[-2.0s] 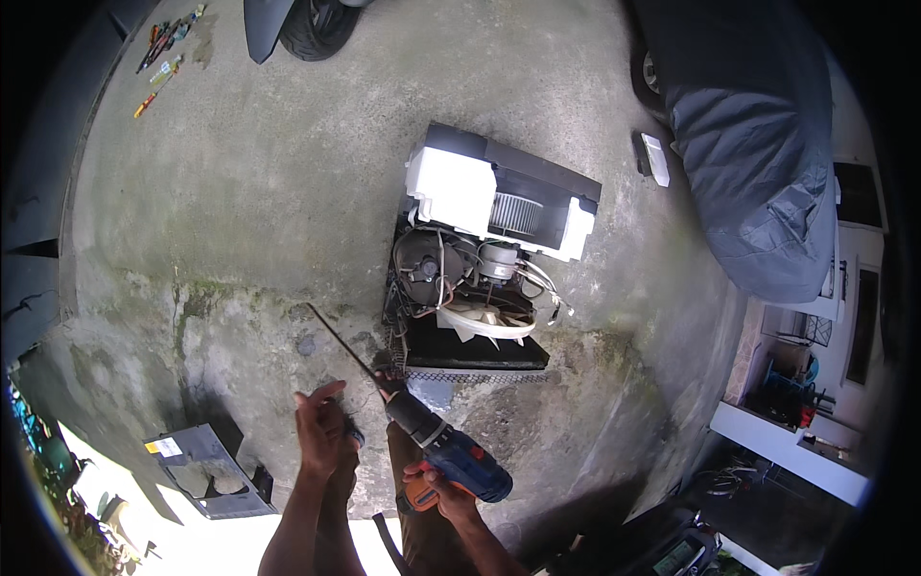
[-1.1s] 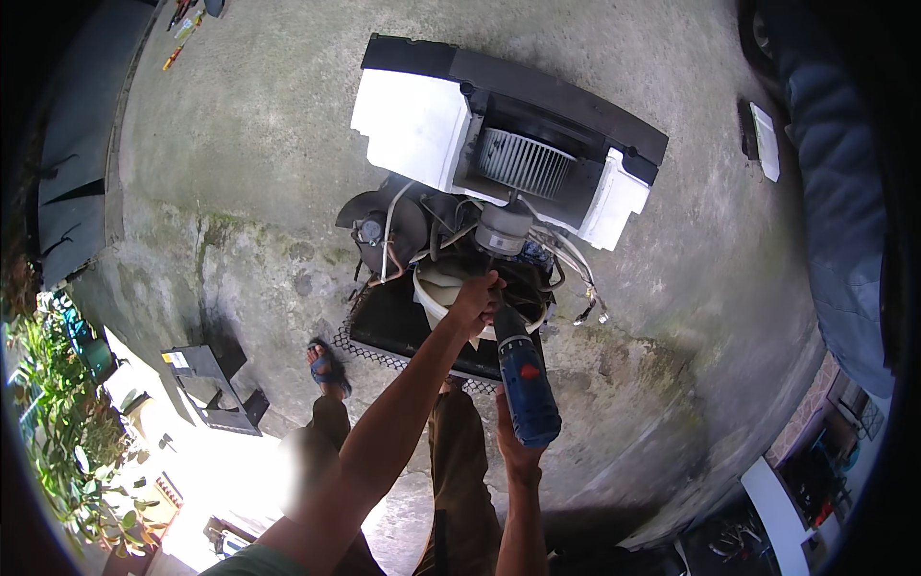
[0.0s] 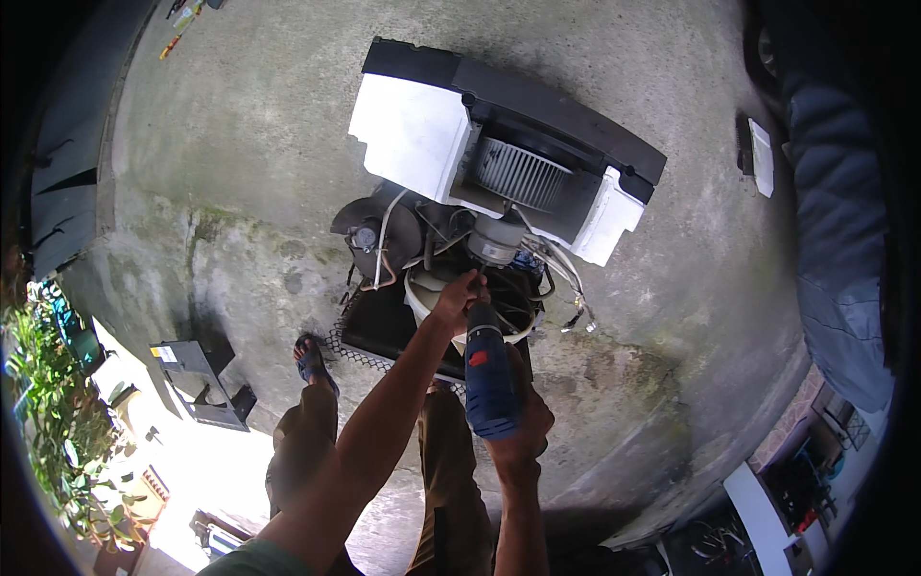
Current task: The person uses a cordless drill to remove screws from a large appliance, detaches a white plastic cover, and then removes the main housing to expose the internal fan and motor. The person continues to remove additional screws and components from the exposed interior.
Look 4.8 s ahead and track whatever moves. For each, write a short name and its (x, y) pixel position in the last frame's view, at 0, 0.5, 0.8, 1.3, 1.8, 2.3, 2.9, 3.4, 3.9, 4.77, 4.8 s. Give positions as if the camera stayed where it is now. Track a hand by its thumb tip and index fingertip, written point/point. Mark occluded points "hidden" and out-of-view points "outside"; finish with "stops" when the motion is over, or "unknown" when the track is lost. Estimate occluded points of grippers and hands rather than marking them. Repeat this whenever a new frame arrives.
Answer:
blue and orange cordless drill: (486, 367) (472, 371) (475, 375) (521, 400) (524, 384) (515, 380) (520, 397) (454, 525) (241, 331) (449, 76) (453, 74)
left hand: (471, 269)/(483, 279) (468, 255)/(483, 266) (467, 258)/(478, 265) (469, 267)/(469, 277) (492, 273)/(498, 278) (492, 266)/(503, 271) (492, 264)/(500, 267) (336, 256)/(349, 281) (215, 154)/(206, 173) (390, 26)/(388, 38) (401, 27)/(398, 39)
right hand: (467, 391)/(513, 348) (455, 389)/(501, 351) (457, 393)/(503, 356) (505, 416)/(538, 384) (504, 398)/(547, 363) (493, 394)/(543, 356) (503, 415)/(546, 380) (413, 527)/(435, 502) (210, 339)/(217, 337) (422, 55)/(451, 70) (425, 51)/(459, 65)

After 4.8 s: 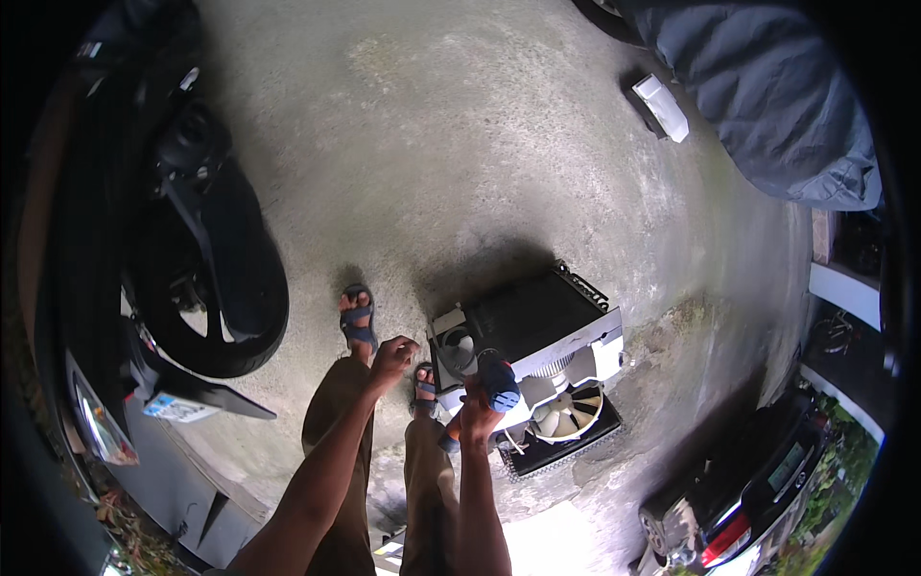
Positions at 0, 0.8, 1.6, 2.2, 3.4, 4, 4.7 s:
blue and orange cordless drill: (494, 383) (470, 372) (465, 372) (469, 369) (456, 365) (451, 383) (533, 399)
left hand: (414, 344)/(419, 349) (467, 333)/(461, 338) (463, 331)/(462, 332) (447, 314)/(443, 310) (450, 293)/(441, 289) (439, 280)/(432, 285) (602, 210)/(589, 209)
right hand: (467, 380)/(487, 369) (451, 365)/(458, 362) (443, 368)/(452, 365) (451, 357)/(462, 358) (440, 368)/(475, 367) (433, 389)/(475, 381) (523, 399)/(546, 394)

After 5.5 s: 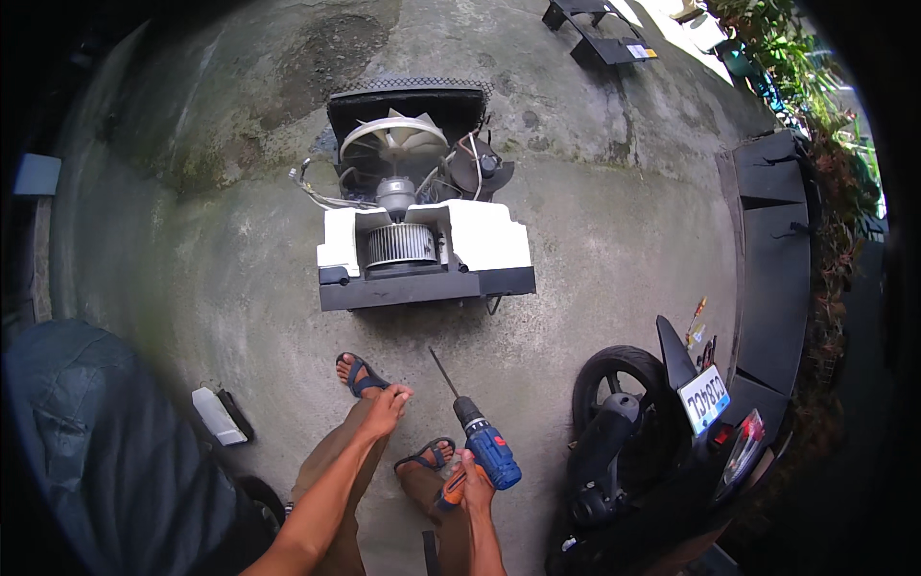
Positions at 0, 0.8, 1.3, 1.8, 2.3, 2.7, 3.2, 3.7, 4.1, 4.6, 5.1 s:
blue and orange cordless drill: (485, 446) (454, 399) (456, 395) (458, 394) (461, 396) (461, 397) (472, 410) (492, 392) stops
left hand: (406, 393)/(411, 395) (452, 301)/(459, 300) (454, 298)/(459, 295) (455, 297)/(462, 295) (451, 292)/(460, 290) (451, 289)/(458, 289) (450, 292)/(454, 294) (451, 297)/(453, 299) (455, 302)/(460, 307) (479, 292)/(487, 289) (480, 289)/(487, 284)
right hand: (464, 451)/(461, 450) (446, 397)/(441, 390) (449, 393)/(444, 386) (451, 392)/(446, 386) (451, 393)/(447, 392) (450, 393)/(446, 392) (462, 406)/(460, 403) (486, 390)/(483, 385) (482, 383)/(479, 379) stops

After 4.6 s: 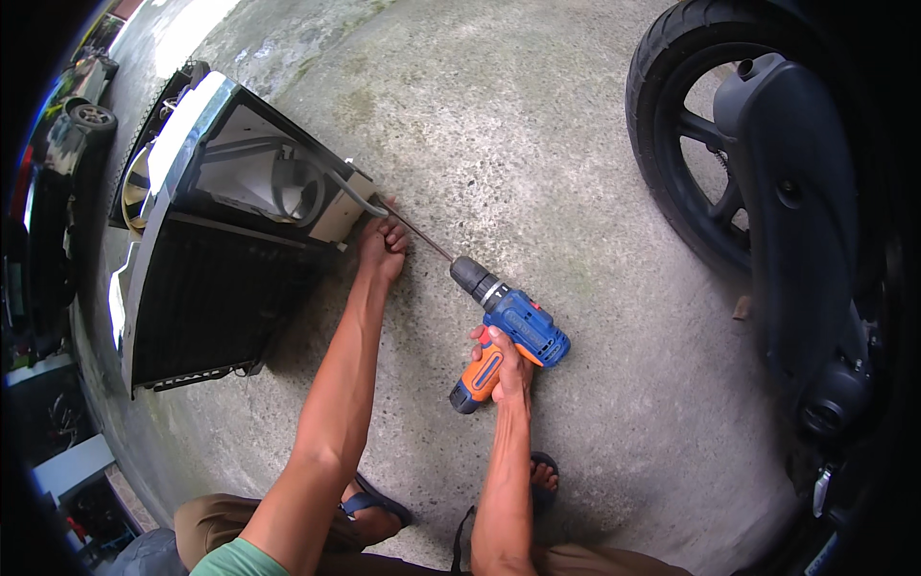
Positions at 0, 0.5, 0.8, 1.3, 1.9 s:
blue and orange cordless drill: (515, 323) (517, 321) (518, 321) (522, 324) (526, 341)
right hand: (493, 328)/(491, 325) (503, 324)/(497, 322) (498, 326)/(495, 324) (500, 329)/(498, 332) (512, 347)/(504, 345)

